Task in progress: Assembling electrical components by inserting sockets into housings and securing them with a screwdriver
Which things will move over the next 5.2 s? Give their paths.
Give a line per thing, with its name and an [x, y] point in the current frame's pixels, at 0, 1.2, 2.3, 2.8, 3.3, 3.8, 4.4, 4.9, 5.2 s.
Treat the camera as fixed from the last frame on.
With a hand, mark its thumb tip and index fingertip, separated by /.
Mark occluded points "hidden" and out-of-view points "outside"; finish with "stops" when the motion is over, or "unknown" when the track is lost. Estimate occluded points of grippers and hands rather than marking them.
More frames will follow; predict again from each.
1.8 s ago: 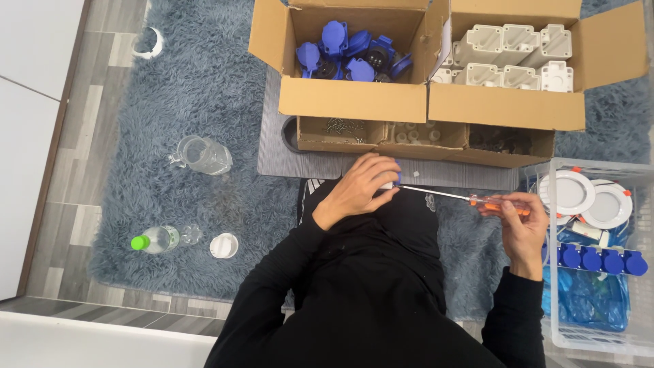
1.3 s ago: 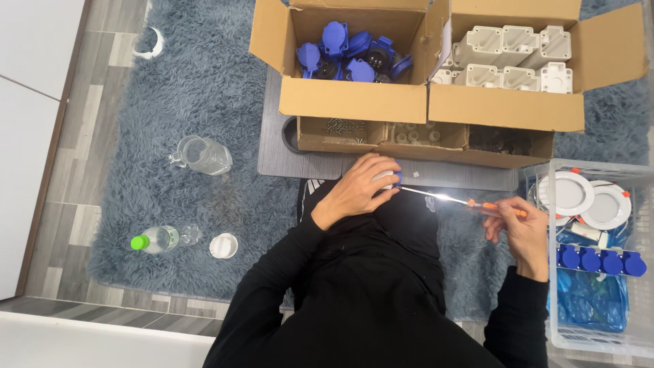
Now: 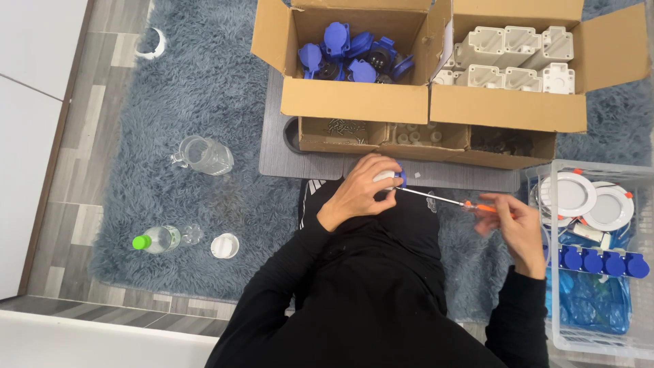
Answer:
orange-handled screwdriver: [462, 203] [460, 203] [461, 204] [461, 203] [465, 204] [466, 205] [453, 217] [405, 228] [403, 234]
right hand: [498, 195]/[480, 198] [486, 201]/[481, 195] [485, 205]/[482, 202] [495, 200]/[482, 198] [488, 210]/[489, 208] [491, 210]/[492, 208] [477, 220]/[476, 215] [421, 234]/[421, 225] [415, 247]/[413, 231]

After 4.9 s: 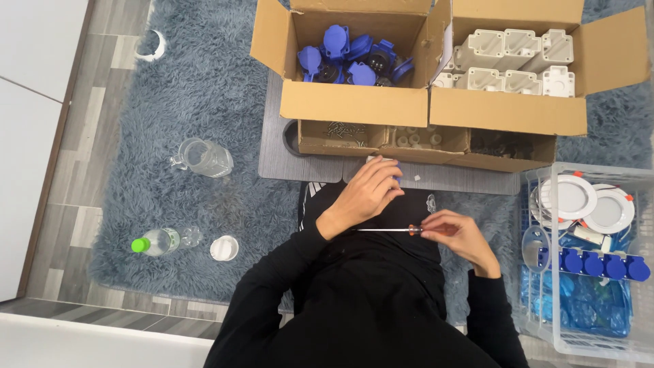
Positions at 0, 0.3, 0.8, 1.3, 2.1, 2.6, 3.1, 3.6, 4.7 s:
orange-handled screwdriver: [407, 230] [405, 236] [396, 235] [387, 239] [394, 240] [394, 240] [394, 240] [394, 240] [407, 228]
blue lidded socket: [395, 181] [398, 175] [403, 177] [400, 177] [396, 179] [402, 194] [405, 208] [383, 195] [358, 177]
left hand: [403, 190]/[396, 186] [398, 182]/[395, 178] [370, 147]/[358, 148] [395, 199]/[412, 173] [391, 199]/[403, 181] [401, 210]/[419, 195] [407, 226]/[422, 210] [394, 213]/[383, 196] [337, 172]/[355, 161]
right hand: [423, 236]/[422, 227] [417, 249]/[414, 233] [408, 246]/[406, 232] [402, 244]/[400, 230] [406, 213]/[405, 206] [425, 194]/[428, 178] [422, 198]/[418, 197] [528, 169]/[525, 166] [413, 240]/[405, 229]

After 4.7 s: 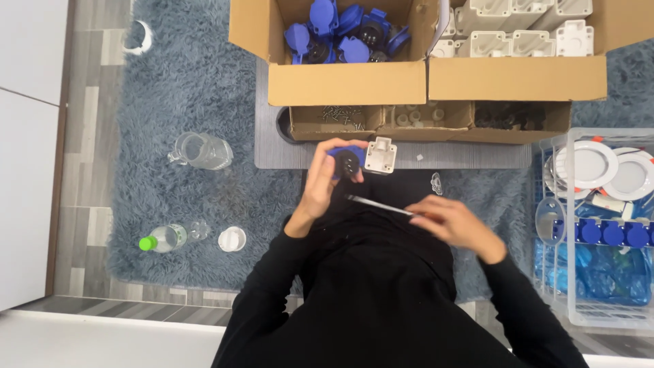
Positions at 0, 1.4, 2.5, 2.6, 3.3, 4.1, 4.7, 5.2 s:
orange-handled screwdriver: [404, 212] [415, 187] [417, 188] [417, 187] [416, 188] [416, 188] [409, 191] [404, 192]
left hand: [326, 158]/[346, 145] [344, 154]/[355, 153] [345, 156]/[355, 154] [345, 157]/[356, 155] [341, 155]/[354, 154] [342, 149]/[355, 161] [330, 149]/[351, 155] [325, 149]/[343, 151]
right hand: [412, 222]/[405, 210] [440, 202]/[447, 199] [442, 206]/[447, 194] [442, 206]/[446, 193] [441, 206]/[447, 198] [438, 199]/[440, 199] [431, 199]/[424, 197] [423, 204]/[425, 201]

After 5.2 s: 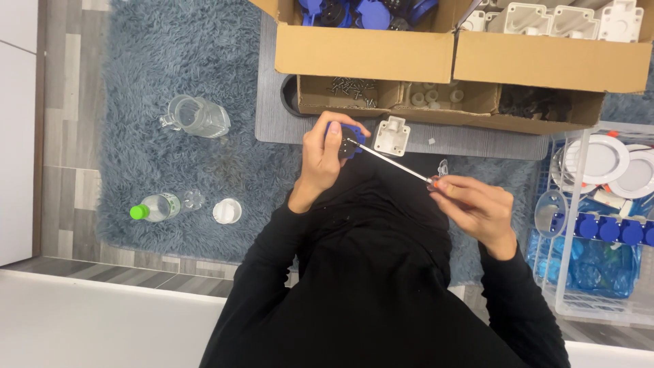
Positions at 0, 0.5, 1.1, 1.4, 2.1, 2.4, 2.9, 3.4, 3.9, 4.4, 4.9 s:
left hand: [335, 123]/[355, 127] [336, 122]/[355, 126] [339, 120]/[360, 128] [334, 117]/[354, 124] [340, 113]/[358, 126] [334, 115]/[357, 126] [331, 108]/[353, 116] [334, 111]/[356, 120] [332, 109]/[354, 117] [332, 109]/[356, 118] [327, 111]/[351, 117]

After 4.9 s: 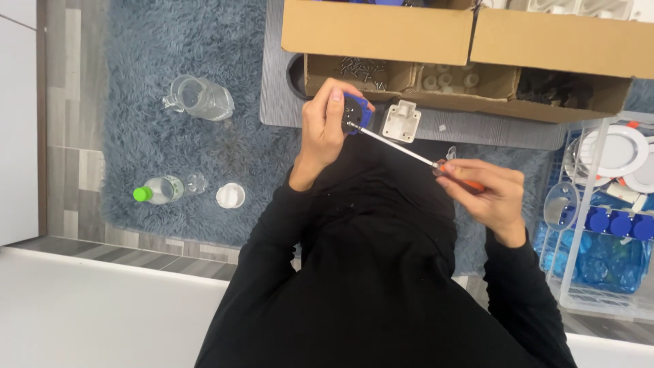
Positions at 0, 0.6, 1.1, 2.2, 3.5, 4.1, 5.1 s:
orange-handled screwdriver: [423, 159] [412, 174] [402, 180] hidden [396, 202] stops
blue lidded socket: [354, 113] [356, 121] [353, 126] [391, 165] [392, 174] stops
left hand: [335, 90]/[360, 98] [340, 99]/[367, 105] [339, 105]/[364, 113] [382, 145]/[406, 148] [386, 156]/[403, 176] [377, 147]/[401, 153] [375, 151]/[396, 152]
right hand: [436, 176]/[441, 170] [434, 186]/[429, 173] [431, 186]/[416, 182] [379, 187]/[401, 145] [439, 167]/[412, 154] [374, 196]/[399, 151] [375, 206]/[406, 155]

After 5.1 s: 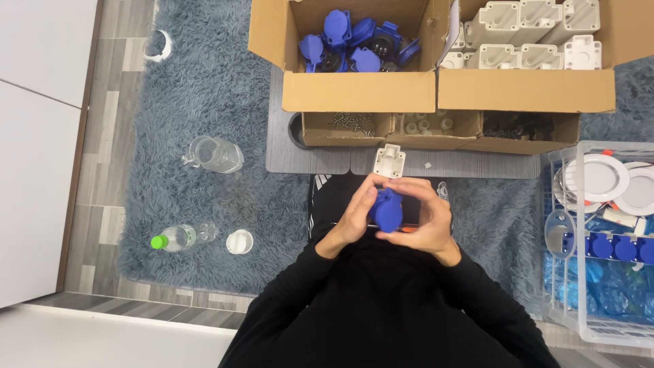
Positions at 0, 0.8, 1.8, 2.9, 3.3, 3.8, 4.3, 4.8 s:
blue lidded socket: [387, 211] [391, 202] [394, 192] stops
left hand: [370, 187]/[390, 188] [376, 196]/[392, 186] [398, 212]/[394, 180] [389, 204]/[385, 164] [397, 209]/[398, 183] [396, 213]/[391, 173] [395, 211]/[395, 183] [395, 211]/[396, 182]
right hand: [374, 236]/[396, 188] [380, 220]/[403, 181] [412, 197]/[409, 178] stops

